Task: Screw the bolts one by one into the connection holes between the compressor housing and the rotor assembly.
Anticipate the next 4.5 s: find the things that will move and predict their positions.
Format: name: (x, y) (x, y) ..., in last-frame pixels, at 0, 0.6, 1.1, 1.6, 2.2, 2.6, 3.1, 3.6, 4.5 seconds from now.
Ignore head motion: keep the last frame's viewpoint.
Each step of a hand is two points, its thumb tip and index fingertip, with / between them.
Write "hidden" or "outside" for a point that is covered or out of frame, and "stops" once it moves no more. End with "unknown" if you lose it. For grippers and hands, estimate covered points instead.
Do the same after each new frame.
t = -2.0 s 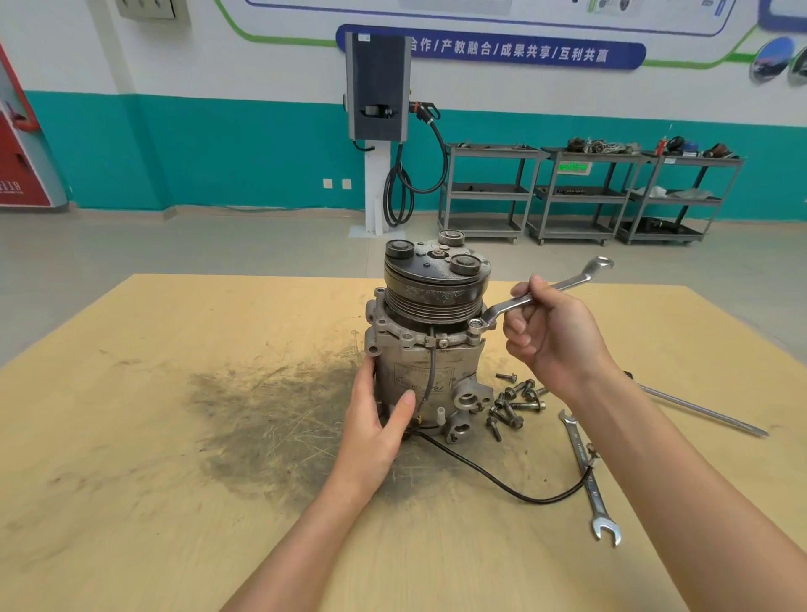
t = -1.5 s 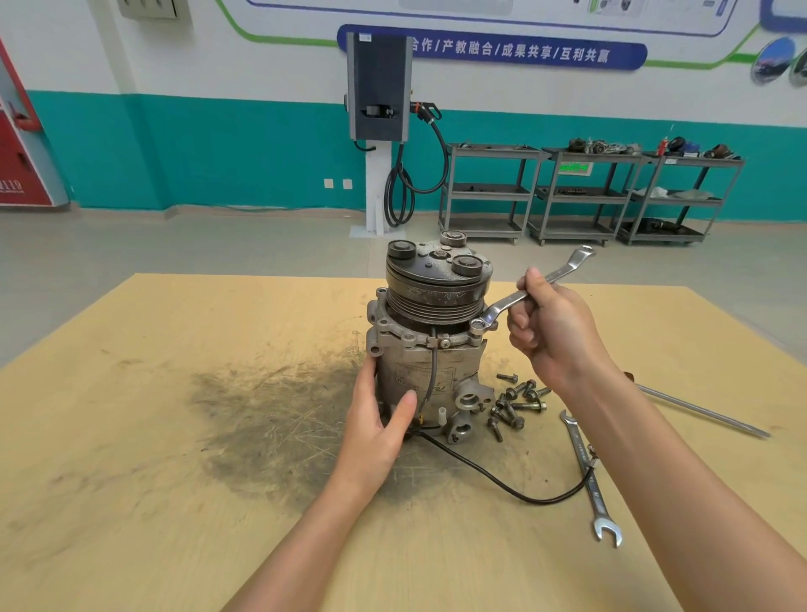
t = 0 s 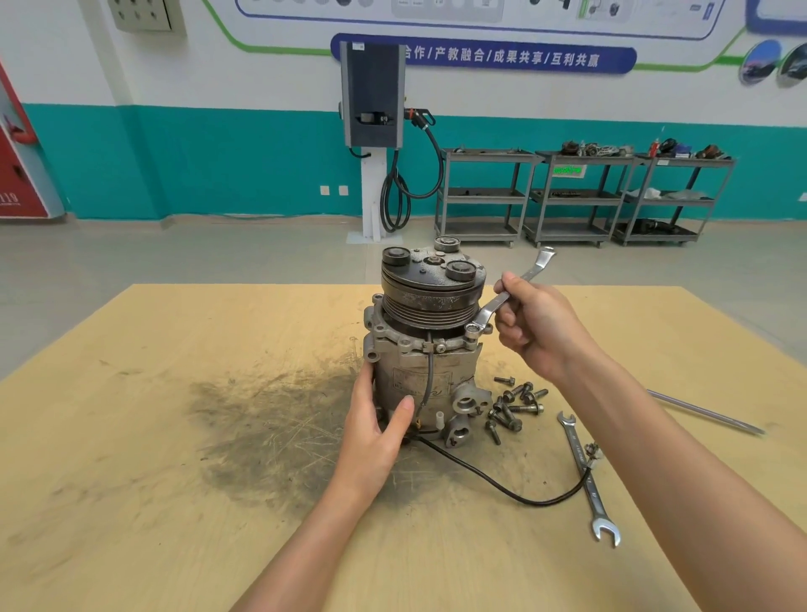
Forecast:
offset ring wrench: (513, 288) (535, 290) (554, 294) (545, 301) (544, 310) (543, 301) (525, 288) (639, 412) hidden
right hand: (503, 276)/(495, 292) (526, 276)/(516, 291) (535, 287)/(517, 280) (528, 292)/(510, 293) (532, 291)/(517, 306) (533, 287)/(515, 299) (511, 277)/(499, 290) (608, 386)/(632, 424) (434, 229)/(482, 203)

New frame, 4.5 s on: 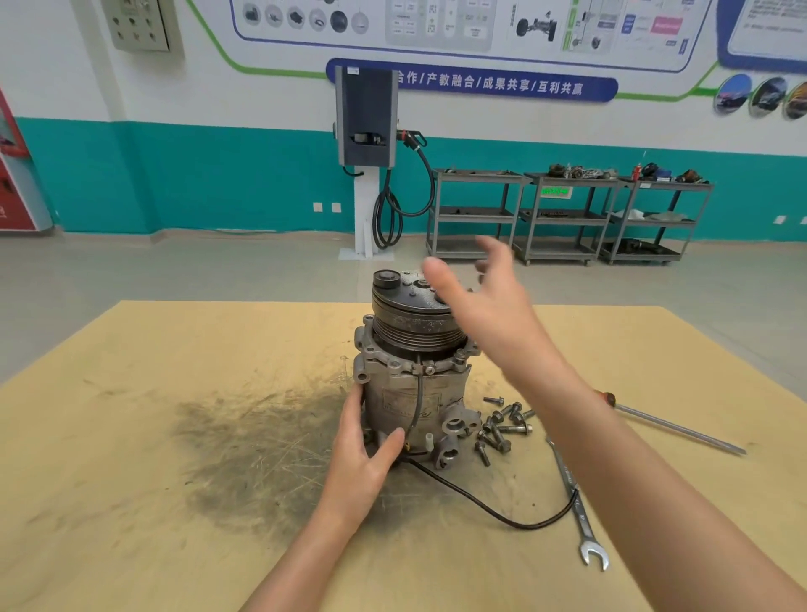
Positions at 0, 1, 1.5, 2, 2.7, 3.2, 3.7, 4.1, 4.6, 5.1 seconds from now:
metal compressor with pulley: (415, 370) (417, 366) (420, 363) (419, 364) (414, 353) (414, 356) (411, 366) (418, 368) (404, 375) (403, 381)
small steel bolt: hidden hidden (481, 442) (507, 319) (380, 353) (392, 350) (399, 352) (418, 364) (430, 354) (442, 344)
left hand: (400, 429)/(362, 377) (377, 405)/(358, 373) (382, 408)/(361, 373) (384, 409)/(361, 373) (378, 407)/(357, 374) (379, 404)/(357, 374) (332, 349)/(334, 334) (359, 320)/(380, 334) (320, 363)/(343, 349) (324, 390)/(347, 374)
right hand: (423, 256)/(470, 229) (509, 364)/(503, 371) (470, 442)/(474, 431) (508, 315)/(513, 297) (379, 361)/(381, 354) (394, 355)/(399, 355) (418, 370)/(414, 341) (433, 366)/(477, 342) (465, 347)/(453, 333) (469, 319)/(426, 332)

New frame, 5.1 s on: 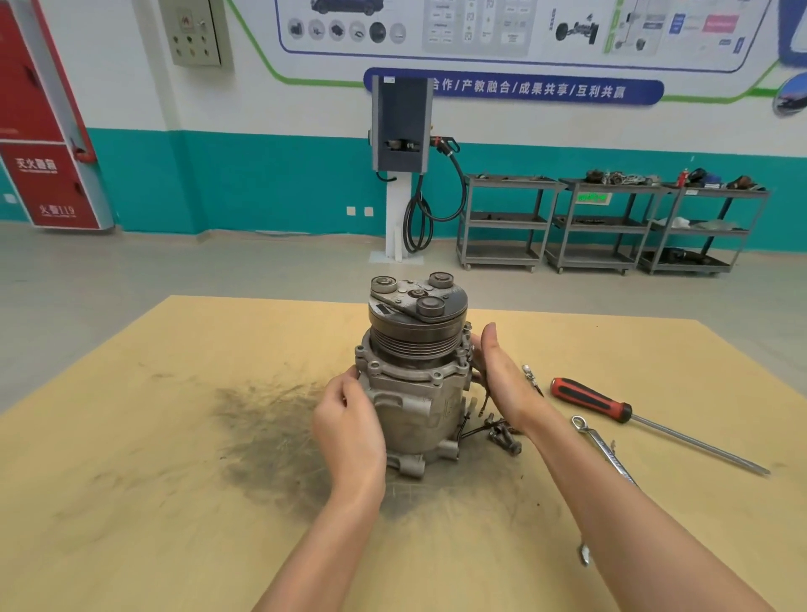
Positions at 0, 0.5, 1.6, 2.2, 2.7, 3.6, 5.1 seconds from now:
left hand: (344, 381)/(365, 367) (366, 366)/(393, 372) (352, 389)/(376, 377) (360, 387)/(371, 370) stops
right hand: (481, 321)/(442, 333) (456, 349)/(458, 329) (457, 356)/(470, 354) (473, 356)/(467, 345) (465, 355)/(466, 355) (465, 353)/(471, 350) (472, 352)/(467, 347)

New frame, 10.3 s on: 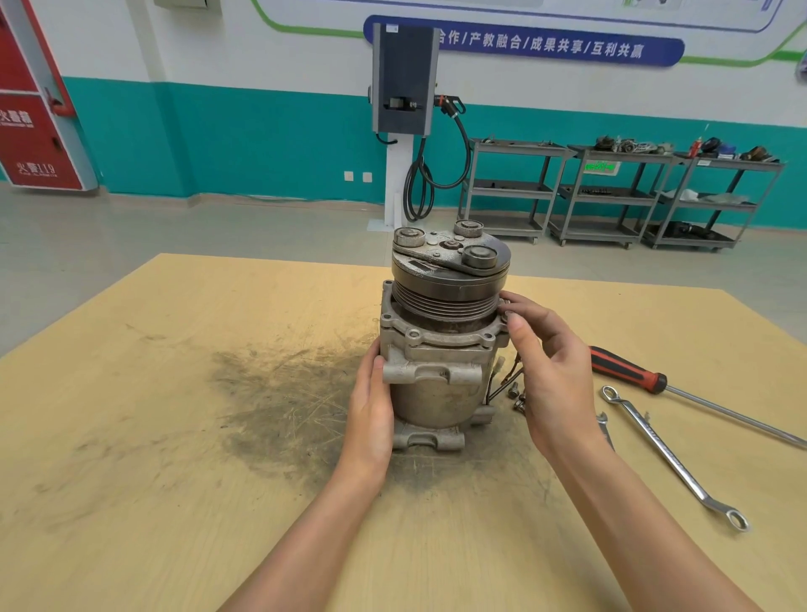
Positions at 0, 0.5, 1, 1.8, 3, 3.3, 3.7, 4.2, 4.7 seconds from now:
right hand: (506, 318)/(498, 307) (501, 314)/(508, 312) (506, 315)/(500, 304) (501, 316)/(506, 314) (501, 316)/(508, 316) (506, 317)/(502, 309) (505, 315)/(503, 310) (502, 316)/(501, 315) (607, 371)/(620, 396)

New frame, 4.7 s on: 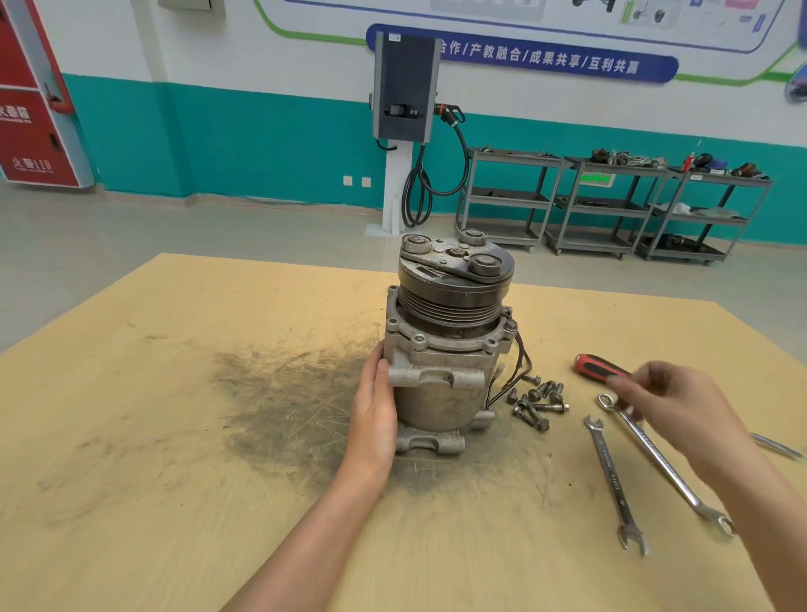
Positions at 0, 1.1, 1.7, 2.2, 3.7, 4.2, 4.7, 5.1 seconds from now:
open-end wrench: (614, 482) (589, 354) (588, 308) (628, 286) (596, 326) (608, 358) (584, 321) (584, 375)
right hand: (605, 379)/(617, 404) (593, 335)/(581, 348) (589, 266)/(571, 305) (598, 282)/(593, 245) (583, 306)/(546, 322) (580, 323)/(550, 335) (577, 305)/(539, 315) (550, 333)/(533, 351)

